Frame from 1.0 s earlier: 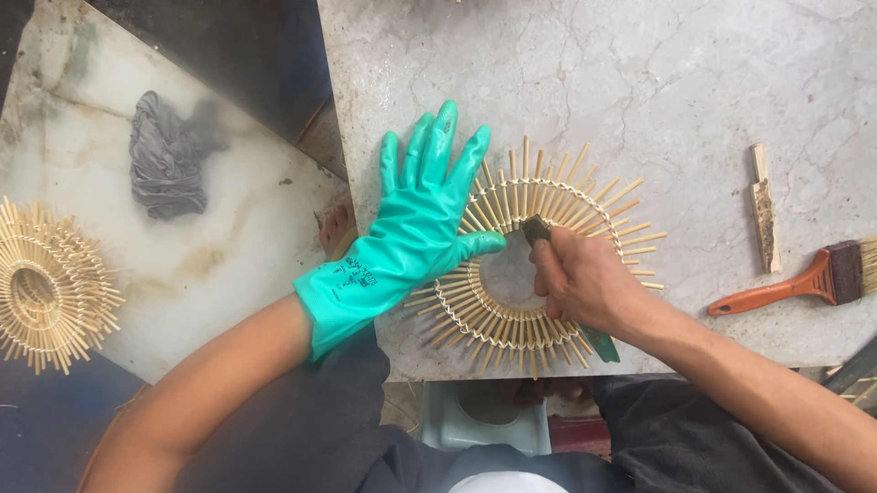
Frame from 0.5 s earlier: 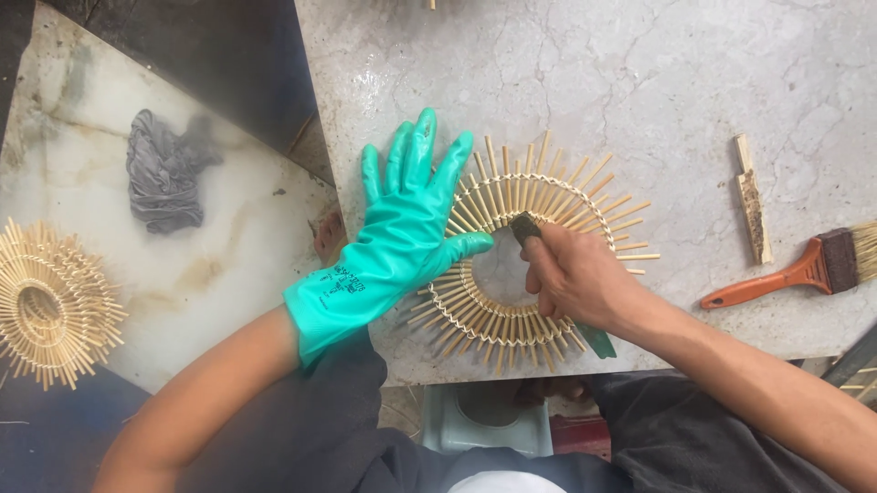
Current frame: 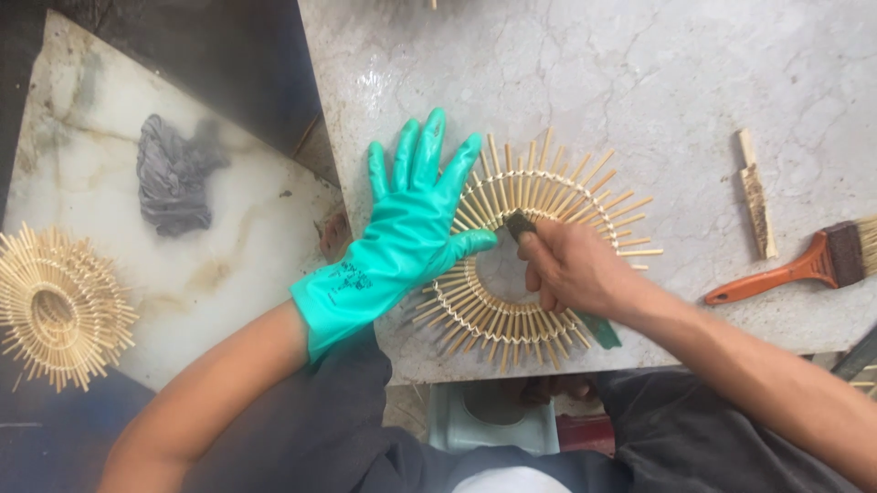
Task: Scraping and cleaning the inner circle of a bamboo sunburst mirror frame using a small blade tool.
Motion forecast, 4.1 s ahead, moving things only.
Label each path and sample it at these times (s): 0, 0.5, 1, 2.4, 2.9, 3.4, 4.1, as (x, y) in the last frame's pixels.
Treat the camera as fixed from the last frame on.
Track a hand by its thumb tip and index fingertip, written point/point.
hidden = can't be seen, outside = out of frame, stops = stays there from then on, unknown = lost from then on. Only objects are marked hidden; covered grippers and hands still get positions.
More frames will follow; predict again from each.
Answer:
green-handled blade tool: (560, 278) (562, 282) (566, 286) (566, 283) (562, 285) (560, 293) (555, 301)
left hand: (491, 248)/(473, 140) (490, 252)/(464, 134) (489, 260)/(469, 149) (483, 260)/(478, 136) (479, 268)/(464, 129) (486, 260)/(494, 147) (478, 259)/(464, 143)
right hand: (528, 240)/(531, 264) (526, 241)/(535, 265) (536, 245)/(541, 272) (535, 245)/(543, 267) (536, 260)/(548, 266) (529, 263)/(540, 276) (530, 294)/(538, 282)

